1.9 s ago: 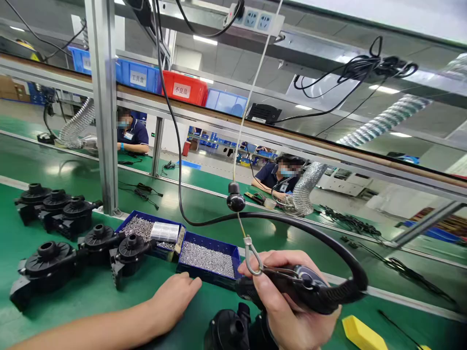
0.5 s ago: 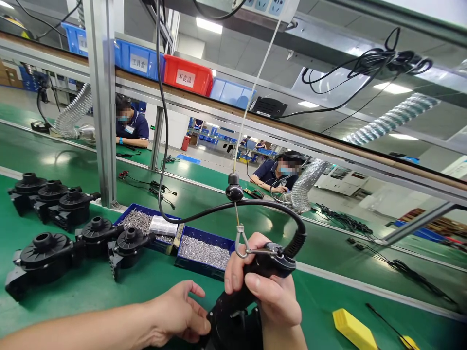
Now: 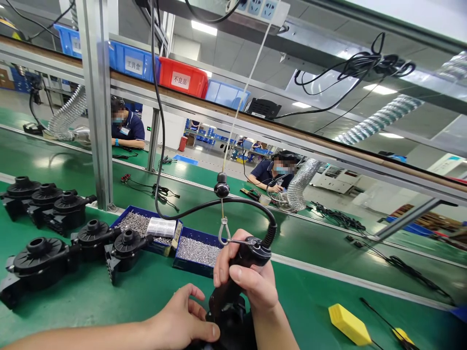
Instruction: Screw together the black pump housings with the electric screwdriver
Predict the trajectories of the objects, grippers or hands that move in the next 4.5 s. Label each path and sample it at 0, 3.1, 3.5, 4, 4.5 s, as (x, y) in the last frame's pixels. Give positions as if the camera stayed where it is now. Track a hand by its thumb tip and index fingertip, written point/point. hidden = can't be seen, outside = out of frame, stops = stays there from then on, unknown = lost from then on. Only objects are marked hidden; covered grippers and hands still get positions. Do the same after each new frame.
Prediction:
black electric screwdriver: (237, 275) (241, 253) (240, 267) (242, 263) (241, 262)
black pump housing: (228, 326) hidden (214, 315) stops
left hand: (218, 334)/(199, 300) (140, 179)/(135, 178) (170, 283)/(184, 283) (172, 289)/(184, 287) (180, 288)/(189, 288)
right hand: (231, 271)/(233, 258) (222, 253)/(221, 248) (221, 254)/(223, 256) (225, 247)/(229, 254) (224, 245)/(232, 255)

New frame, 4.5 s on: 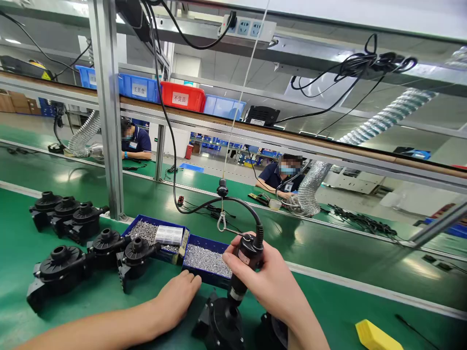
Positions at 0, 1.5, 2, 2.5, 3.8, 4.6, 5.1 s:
black electric screwdriver: (244, 267) (249, 272) (248, 272) (248, 272) (230, 274) (236, 273) (238, 267)
black pump housing: (220, 324) (221, 326) (226, 325) (230, 324) (221, 331) (221, 330) (220, 327)
left hand: (188, 297)/(198, 298) (217, 324)/(201, 293) unknown
right hand: (226, 250)/(235, 261) (230, 266)/(231, 260) unknown

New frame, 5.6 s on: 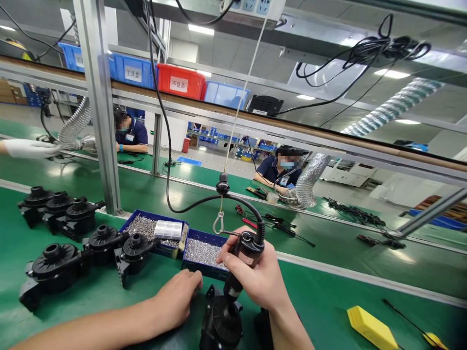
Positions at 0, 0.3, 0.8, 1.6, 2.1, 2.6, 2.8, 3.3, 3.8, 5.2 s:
black electric screwdriver: (242, 262) (242, 262) (242, 261) (242, 266) (252, 269) (237, 271) (239, 271) (236, 273) (236, 279) (244, 269)
black pump housing: (222, 321) (222, 321) (223, 322) (224, 320) (225, 321) (227, 324) (227, 324) (226, 323) (229, 330) (220, 319)
left hand: (189, 299)/(199, 295) (203, 313)/(203, 293) (215, 307)/(206, 289) (220, 326)/(207, 296) (216, 324)/(206, 295) (219, 327)/(208, 301) (219, 327)/(208, 302) (226, 329)/(209, 303) (227, 330)/(211, 304) (191, 300)/(201, 284)
right hand: (222, 251)/(230, 249) (222, 252)/(229, 250) (223, 253)/(222, 248) (224, 262)/(228, 254) (238, 261)/(244, 251) (229, 263)/(235, 255) (230, 267)/(235, 257) (224, 281)/(228, 267) (229, 290)/(232, 270) (229, 260)/(233, 254)

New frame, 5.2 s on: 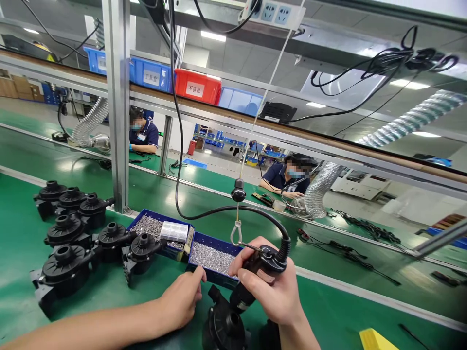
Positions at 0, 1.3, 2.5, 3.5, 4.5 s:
black electric screwdriver: (255, 278) (261, 287) (249, 276) (251, 280) (278, 291)
black pump housing: (224, 328) (224, 329) (226, 326) (241, 331) (244, 332)
left hand: (194, 305)/(205, 289) (213, 321)/(208, 291) (219, 332)/(213, 292) (197, 307)/(212, 281) (224, 328)/(217, 308)
right hand: (240, 268)/(244, 262) (256, 272)/(261, 267) (239, 255)/(245, 255) (236, 262)/(243, 259) (266, 275)/(270, 267)

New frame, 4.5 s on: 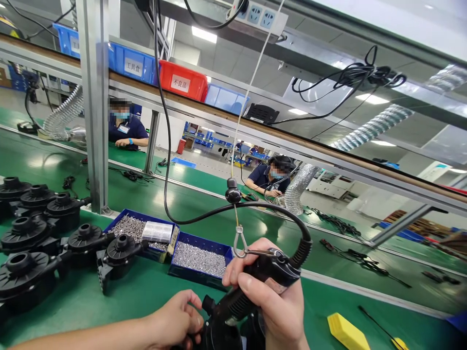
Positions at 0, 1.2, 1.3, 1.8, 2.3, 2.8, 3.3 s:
black electric screwdriver: (255, 289) (252, 289) (253, 291) (241, 281) (234, 282) (235, 286) (237, 283)
black pump housing: (220, 333) (240, 348) (242, 349) (224, 332) (221, 332) (218, 332) (219, 335)
right hand: (244, 273)/(249, 264) (229, 283)/(240, 264) (231, 279)/(241, 265) (229, 269)/(234, 259) (223, 272)/(230, 261) (228, 293)/(231, 272) (236, 299)/(234, 274)

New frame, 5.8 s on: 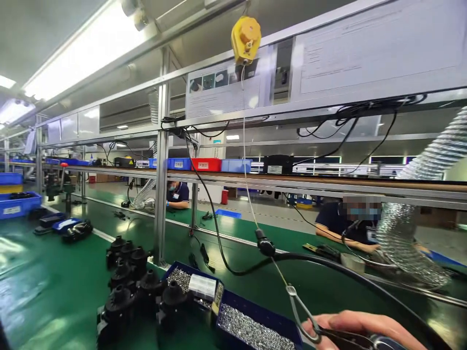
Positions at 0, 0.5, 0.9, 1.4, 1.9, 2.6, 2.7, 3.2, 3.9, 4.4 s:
black electric screwdriver: hidden (333, 340) (329, 342) (313, 332) (290, 325) (280, 334) (282, 336) (287, 337) (272, 338) (267, 339)
black pump housing: (171, 306) (171, 306) (171, 306) (171, 306) (171, 306) (171, 306) outside outside outside outside

